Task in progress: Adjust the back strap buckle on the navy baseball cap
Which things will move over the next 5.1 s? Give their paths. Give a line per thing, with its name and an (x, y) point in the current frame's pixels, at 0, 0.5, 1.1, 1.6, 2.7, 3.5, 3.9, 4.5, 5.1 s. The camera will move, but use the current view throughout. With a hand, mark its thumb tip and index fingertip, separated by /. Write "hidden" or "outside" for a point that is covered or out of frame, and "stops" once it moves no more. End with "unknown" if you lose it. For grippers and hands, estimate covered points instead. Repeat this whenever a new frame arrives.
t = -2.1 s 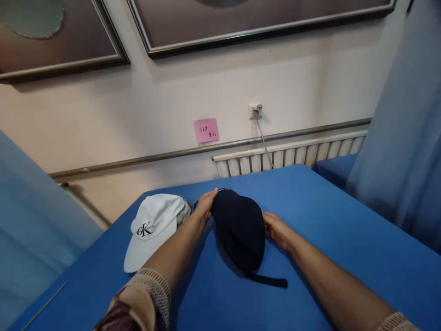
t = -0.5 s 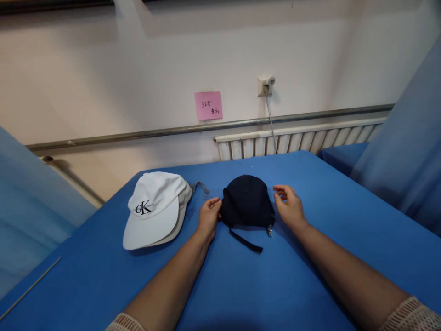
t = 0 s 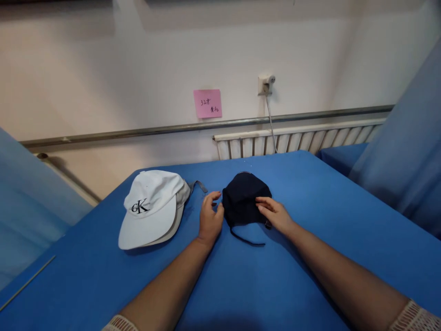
left hand: (222, 205)/(223, 197) (245, 218)/(247, 209) (250, 233)/(250, 230) (246, 226)/(250, 222) (248, 223)/(248, 225) (246, 223)/(248, 220) (248, 239)/(251, 234) (244, 220)/(246, 220) (248, 221)/(248, 223)
right hand: (258, 208)/(255, 200) (266, 206)/(263, 206) (261, 225)/(260, 223) (257, 215)/(257, 213) (255, 227)/(252, 226) (257, 224)/(257, 219) (259, 223)/(260, 217) (258, 224)/(259, 219) (257, 225)/(257, 221)

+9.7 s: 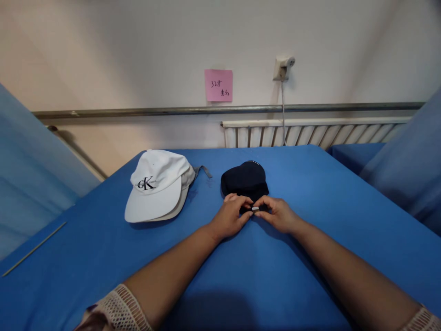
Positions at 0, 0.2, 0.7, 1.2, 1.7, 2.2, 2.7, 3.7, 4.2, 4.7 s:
left hand: (251, 214)/(254, 205) (248, 212)/(253, 203) (254, 215)/(256, 210) (251, 213)/(250, 213) (255, 219)/(253, 210) (253, 215)/(251, 213) (252, 214)/(250, 211) (252, 214)/(251, 211) (251, 214)/(250, 210) (247, 206)/(246, 202)
right hand: (256, 214)/(255, 210) (257, 213)/(255, 209) (256, 218)/(253, 208) (269, 197)/(268, 198) (257, 209)/(259, 210) (256, 209)/(258, 209) (258, 203)/(259, 204) (260, 205)/(262, 204) (262, 202)/(264, 201) (254, 212)/(255, 211)

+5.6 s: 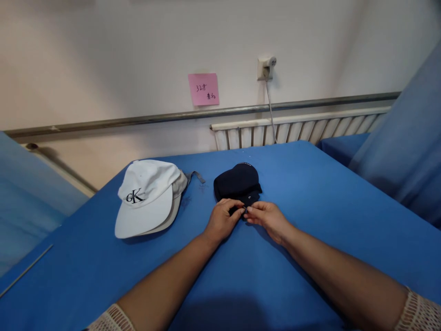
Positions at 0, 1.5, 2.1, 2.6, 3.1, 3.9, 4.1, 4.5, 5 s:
left hand: (243, 210)/(244, 207) (249, 207)/(246, 209) (248, 205)/(245, 209) (251, 204)/(246, 207) (252, 203)/(247, 207) (246, 209)/(245, 200) (245, 210)/(244, 202) (239, 208)/(241, 199) (235, 201)/(237, 197)
right hand: (246, 208)/(248, 211) (240, 214)/(251, 212) (241, 212)/(253, 212) (239, 213)/(252, 213) (239, 213)/(251, 213) (240, 215)/(246, 214) (242, 217)/(243, 212) (252, 198)/(256, 203) (247, 212)/(244, 200)

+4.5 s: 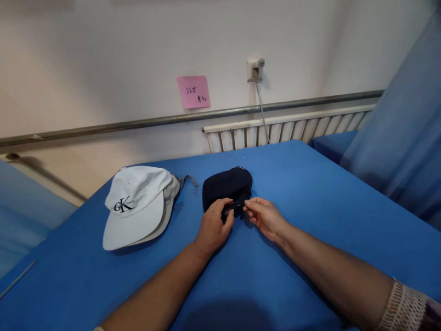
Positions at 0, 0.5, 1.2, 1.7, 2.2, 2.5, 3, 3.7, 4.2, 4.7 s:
left hand: (233, 213)/(235, 203) (228, 205)/(230, 201) (232, 215)/(233, 203) (235, 220)/(236, 205) (235, 212)/(233, 206) (236, 213)/(235, 206) (240, 217)/(235, 206) (238, 212)/(239, 208) (240, 212)/(236, 215) (239, 211)/(234, 213)
right hand: (245, 202)/(249, 206) (241, 216)/(238, 204) (243, 211)/(240, 209) (245, 215)/(240, 214) (246, 212)/(243, 207) (241, 213)/(245, 213) (242, 207)/(250, 212) (243, 204)/(252, 207) (244, 205)/(253, 208) (243, 210)/(251, 208)

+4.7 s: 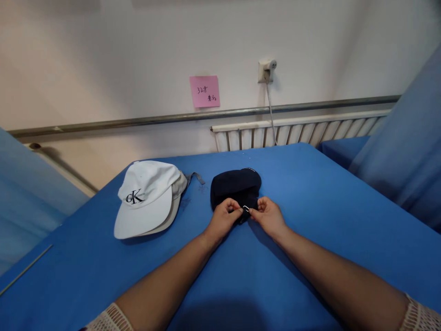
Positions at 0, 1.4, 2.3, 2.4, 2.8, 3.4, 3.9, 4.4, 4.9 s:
left hand: (244, 210)/(239, 211) (244, 215)/(244, 210) (244, 214)/(243, 212) (244, 213)/(243, 211) (250, 223)/(248, 208) (238, 211)/(242, 210) (243, 216)/(243, 209) (240, 209)/(241, 207) (241, 211)/(243, 205)

